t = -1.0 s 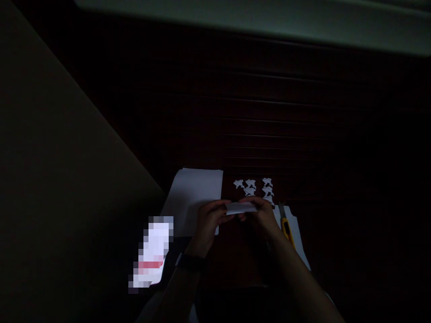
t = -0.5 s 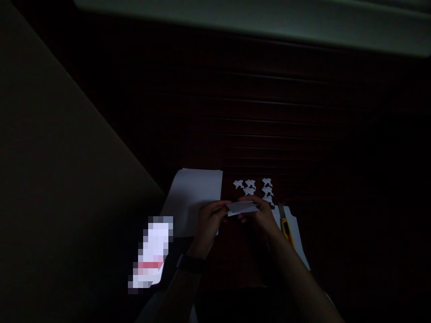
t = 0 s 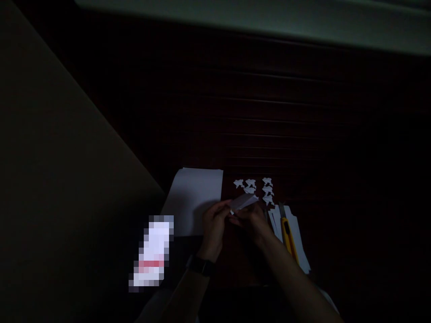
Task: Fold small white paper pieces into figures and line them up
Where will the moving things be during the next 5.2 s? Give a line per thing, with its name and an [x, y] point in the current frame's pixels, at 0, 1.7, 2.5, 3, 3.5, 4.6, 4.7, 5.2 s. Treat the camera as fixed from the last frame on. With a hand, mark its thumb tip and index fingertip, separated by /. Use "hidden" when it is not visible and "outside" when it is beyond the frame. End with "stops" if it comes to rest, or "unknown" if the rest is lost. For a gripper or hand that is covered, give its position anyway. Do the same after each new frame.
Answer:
small white paper piece: [243, 203] [243, 204] [235, 205] [234, 205] [234, 200] [249, 224] [249, 221] [240, 221]
left hand: [230, 208]/[231, 201] [234, 206]/[232, 204] [239, 211]/[232, 200] [239, 216]/[233, 206] [228, 205]/[227, 203] [237, 218]/[242, 220] [234, 215]/[238, 216] [236, 207]/[236, 216]
right hand: [236, 212]/[240, 201] [246, 204]/[252, 194] unknown

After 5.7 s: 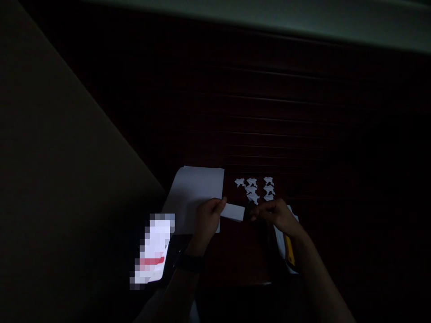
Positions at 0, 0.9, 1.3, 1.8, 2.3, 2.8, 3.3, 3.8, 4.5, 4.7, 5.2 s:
small white paper piece: [233, 212] [237, 198] [242, 210] [244, 218] [241, 211] [244, 209] [232, 204] [229, 206] [235, 201] [237, 202] [240, 203]
left hand: [228, 201]/[227, 210] [233, 204]/[232, 197] [237, 209]/[237, 212] [236, 212]/[239, 208] [234, 205]/[233, 199] [236, 204]/[234, 198] [231, 201]/[230, 193] [227, 200]/[228, 195] [238, 204]/[237, 193] [238, 205]/[239, 195] [237, 205]/[242, 198]
right hand: [257, 209]/[254, 216] [246, 204]/[251, 194] [249, 206]/[247, 202] [250, 212]/[245, 208] [255, 209]/[245, 207] [246, 204]/[244, 199] [241, 208]/[238, 191] [238, 211]/[231, 198] [239, 209]/[239, 192] [239, 209]/[238, 193] [240, 208]/[238, 198]

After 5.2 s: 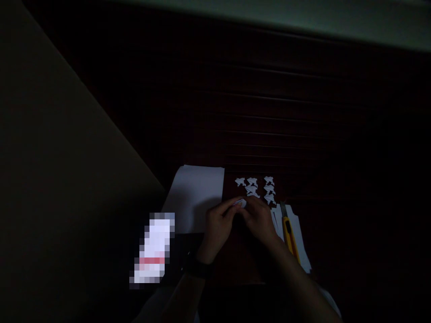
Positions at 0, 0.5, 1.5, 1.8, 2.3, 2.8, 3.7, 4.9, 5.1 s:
small white paper piece: [240, 204] [240, 202] [242, 200] [242, 200] [243, 200] [242, 207] [242, 212] stops
left hand: [238, 205]/[243, 198] [235, 202]/[238, 195] [232, 201]/[232, 189] [234, 202]/[233, 189] [236, 202]/[234, 191] [237, 204]/[235, 198] [238, 209]/[237, 204] [236, 209]/[237, 206] [237, 210]/[238, 208]
right hand: [241, 208]/[238, 198] [238, 210]/[237, 205] [243, 207]/[242, 195] [243, 207]/[242, 194] [245, 206]/[244, 195] [248, 200]/[244, 201] [246, 206]/[241, 197] stops

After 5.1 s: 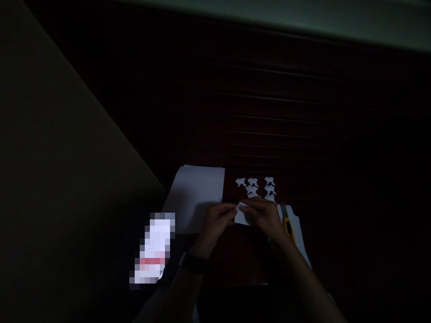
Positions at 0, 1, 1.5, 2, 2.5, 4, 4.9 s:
small white paper piece: [242, 214] [241, 212] [240, 214] [242, 222] [241, 219] [237, 231] [237, 232]
right hand: [245, 208]/[241, 202] [243, 208]/[239, 210] [244, 207]/[240, 207] [246, 213]/[247, 220] [246, 209]/[247, 217] [241, 221]/[248, 229] [245, 218]/[242, 226]

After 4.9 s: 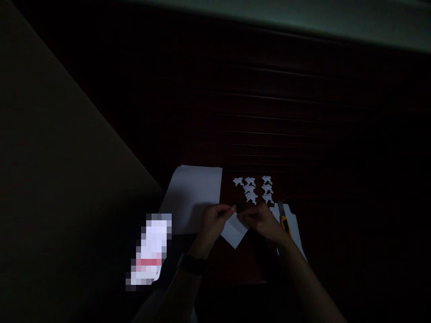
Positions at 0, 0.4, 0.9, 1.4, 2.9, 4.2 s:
small white paper piece: [234, 231] [228, 215] [243, 222] [256, 209] [243, 206] [257, 281]
left hand: [236, 207]/[235, 214] [223, 199]/[225, 201] [239, 211]/[242, 210] [236, 209]/[238, 207] [239, 212]/[237, 202] [248, 292]/[243, 272]
right hand: [243, 217]/[239, 225] [249, 208]/[244, 205] [245, 204]/[246, 211] [262, 193]/[262, 201] [244, 213]/[243, 197] [260, 291]/[256, 291]

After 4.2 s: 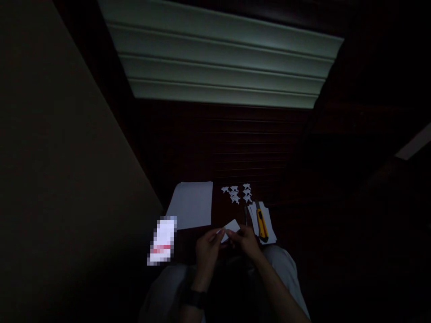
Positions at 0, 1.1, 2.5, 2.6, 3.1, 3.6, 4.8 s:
small white paper piece: [230, 230] [234, 267] [227, 296] [230, 299] [229, 307] [236, 308] [244, 299]
left hand: [224, 232]/[224, 229] [235, 284]/[233, 260] [235, 294]/[236, 277] [234, 296]/[235, 275] [231, 302]/[238, 288] [236, 309]/[238, 304] [252, 315]/[249, 314]
right hand: [230, 231]/[231, 237] [245, 261]/[239, 265] [225, 306]/[221, 308] [221, 312]/[221, 313] outside/[226, 321] outside/[229, 322] [259, 281]/[248, 290]

